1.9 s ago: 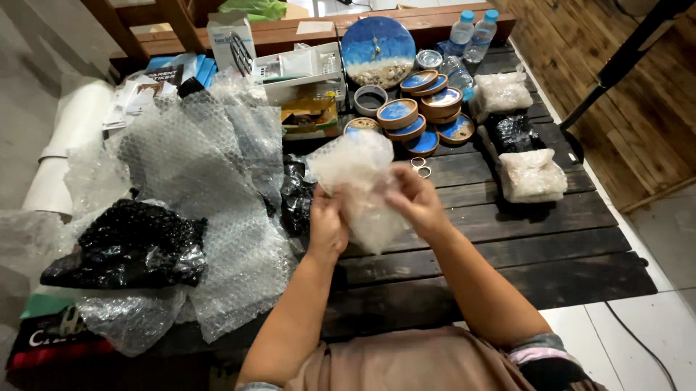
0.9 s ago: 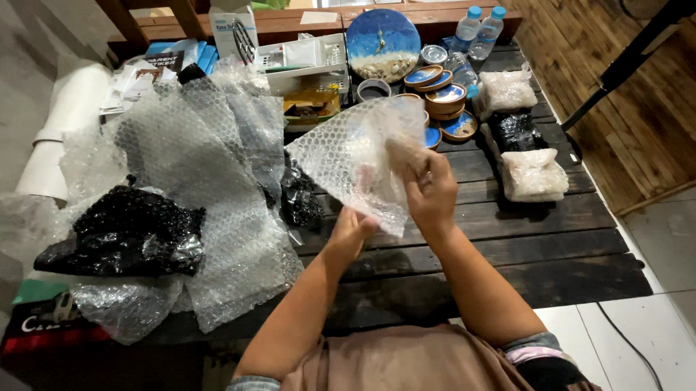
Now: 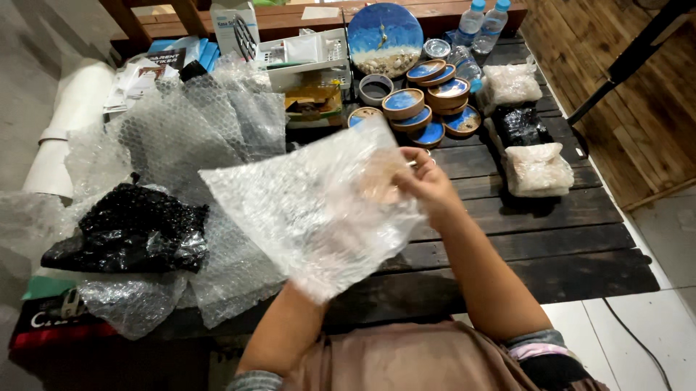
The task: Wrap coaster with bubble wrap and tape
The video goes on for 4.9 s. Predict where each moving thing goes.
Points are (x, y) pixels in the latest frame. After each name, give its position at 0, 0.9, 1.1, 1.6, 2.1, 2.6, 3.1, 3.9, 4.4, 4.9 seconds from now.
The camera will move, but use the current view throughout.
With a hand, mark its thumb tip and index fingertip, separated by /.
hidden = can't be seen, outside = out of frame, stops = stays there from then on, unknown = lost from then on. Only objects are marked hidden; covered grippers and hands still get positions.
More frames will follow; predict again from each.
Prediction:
round wooden coaster with blue resin face: (381, 178) (366, 188) (361, 188) (358, 185) (383, 216) (375, 216) (336, 223) (381, 209) stops
small clear bubble wrap sheet: (321, 209) (327, 216) (340, 208) (353, 197) (366, 223) (362, 220) (330, 225) (382, 207) (383, 209) (375, 210)
roll of clear tape: hidden (360, 152) (360, 152) (360, 152) (360, 152) (360, 152) (360, 152) (362, 154) (344, 135) (345, 134)
small scissors with gold handles: (419, 160) (419, 160) (419, 160) (419, 160) (419, 160) (419, 160) (419, 160) (419, 160) (392, 153) (395, 153)
left hand: (269, 172)/(319, 149) (300, 185)/(329, 189) (328, 155)/(357, 165) (351, 158)/(365, 178) (343, 210)/(366, 209) (315, 183)/(337, 173) (245, 184)/(290, 176) (363, 176)/(355, 173) (345, 158)/(332, 146) (365, 219)/(358, 200)
right hand: (393, 177)/(397, 154) (359, 219)/(362, 204) (375, 196)/(371, 183) (452, 137)/(455, 129) (441, 185)/(455, 154) (456, 201)/(462, 184) (416, 195)/(424, 196) (387, 216)/(396, 184) (387, 217)/(392, 186) (379, 232)/(379, 183)

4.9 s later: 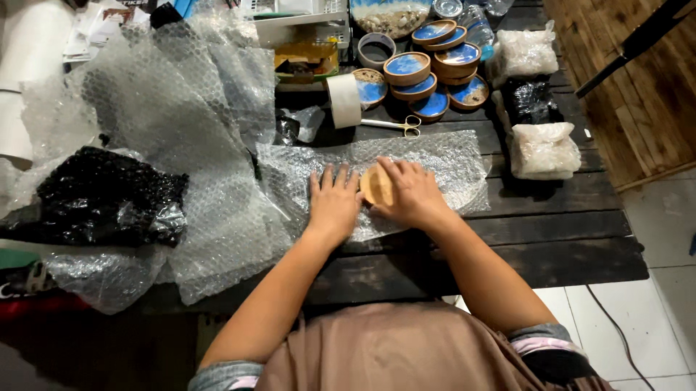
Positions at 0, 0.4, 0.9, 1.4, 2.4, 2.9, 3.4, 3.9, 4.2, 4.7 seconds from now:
round wooden coaster with blue resin face: (381, 185) (380, 169) (378, 170) (375, 168) (379, 169) stops
small clear bubble wrap sheet: (372, 187) (380, 180) (383, 177) (380, 176) (417, 170) (420, 174) stops
left hand: (362, 196)/(355, 175) (372, 189)/(368, 159) (365, 183)/(364, 156) (300, 177)/(289, 173) (409, 157)/(396, 166) (390, 164)/(398, 168) (399, 178)/(392, 150) (376, 161)/(381, 146) (379, 160)/(386, 146) (395, 180)/(384, 149)
right hand: (375, 210)/(378, 157) (372, 195)/(386, 139) (371, 192)/(377, 141) (367, 192)/(379, 138) (381, 188)/(385, 165) (413, 148)/(407, 154) (412, 160)/(419, 165) (431, 143)/(420, 144) (389, 192)/(396, 155) (406, 171)/(410, 147)

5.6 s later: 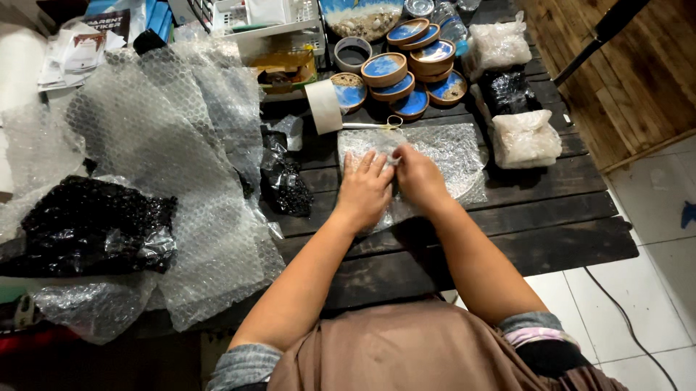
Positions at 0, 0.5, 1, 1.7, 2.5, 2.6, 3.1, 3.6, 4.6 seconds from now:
small clear bubble wrap sheet: (409, 174) (410, 176) (409, 174) (401, 169) (395, 169) (393, 169) (396, 167) (368, 177) (348, 181)
left hand: (389, 187)/(393, 168) (353, 170)/(356, 149) (389, 181)/(390, 176) (391, 189)/(392, 176) (381, 207)/(382, 171) (381, 208)/(385, 174) (399, 216)/(391, 185) (339, 164)/(345, 153) (317, 176)/(314, 182)
right hand: (399, 166)/(395, 156) (383, 175)/(383, 168) (417, 166)/(418, 154) (433, 133)/(438, 134) (392, 164)/(392, 163) (384, 166)/(385, 165) (361, 171)/(364, 167) (374, 160)/(369, 151) (354, 198)/(359, 161)

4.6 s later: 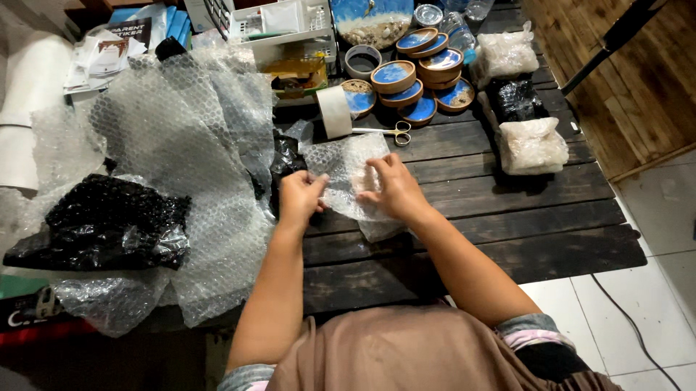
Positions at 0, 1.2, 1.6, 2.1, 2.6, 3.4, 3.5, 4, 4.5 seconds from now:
small clear bubble wrap sheet: (357, 182) (360, 183) (359, 180) (367, 184) (369, 187) stops
left hand: (327, 177)/(324, 184) (338, 166)/(330, 170) (340, 177)/(341, 163) (366, 200)/(351, 174) (382, 208)/(360, 171) (373, 200)/(366, 169) stops
right hand: (362, 199)/(368, 163) (362, 196)/(364, 170) (360, 205)/(363, 169) (379, 167)/(392, 157) (390, 170)/(398, 159) (386, 223)/(385, 221) (386, 219)/(386, 220) (397, 244)/(398, 240) (405, 220)/(413, 221)

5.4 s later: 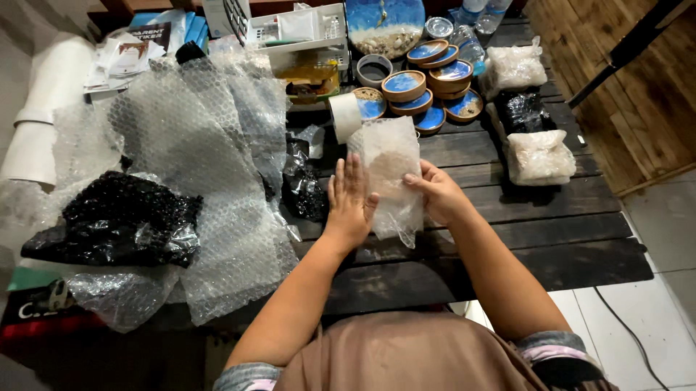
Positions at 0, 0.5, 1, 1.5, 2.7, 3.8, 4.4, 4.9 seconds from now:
round wooden coaster with blue resin face: (391, 174) (394, 171) (383, 182) (378, 187) (358, 169) (384, 201) (379, 180) (380, 185)
small clear bubble wrap sheet: (389, 177) (394, 172) (383, 183) (378, 187) (351, 163) (380, 204) (379, 182) (380, 182)
left hand: (379, 195)/(358, 158) (379, 188)/(368, 160) (368, 179)/(362, 167) (370, 183)/(364, 169) (358, 177)/(344, 163) (369, 188)/(378, 185) (391, 195)/(345, 160) (375, 209)/(358, 166)
right hand: (405, 175)/(401, 164) (405, 174)/(406, 163) (391, 183)/(388, 167) (388, 192)/(391, 179) (386, 195)/(386, 191) (398, 183)/(396, 189) (391, 184)/(392, 169) (398, 182)/(396, 172)

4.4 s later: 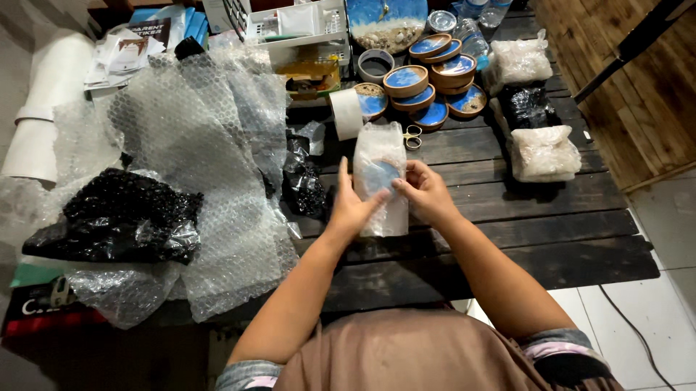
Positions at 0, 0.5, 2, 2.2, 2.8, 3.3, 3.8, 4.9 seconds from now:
round wooden coaster with blue resin face: (381, 177) (382, 183) (391, 178) (386, 179) (383, 179) (393, 153) (385, 174) (385, 173)
small clear bubble wrap sheet: (381, 179) (382, 179) (363, 176) (357, 176) (395, 174) (392, 175) (417, 171) (425, 177)
left hand: (393, 192)/(346, 157) (377, 207)/(359, 163) (322, 166)/(337, 149) (312, 176)/(324, 154) (325, 184)/(333, 176) (314, 185)/(319, 162) (362, 170)/(368, 155) (371, 140)/(377, 128)
right hand: (393, 181)/(394, 166) (400, 179)/(398, 169) (370, 206)/(379, 188) (395, 186)/(397, 187) (375, 209)/(366, 159) (382, 160)/(398, 129) (386, 195)/(388, 165) (415, 176)/(417, 178)

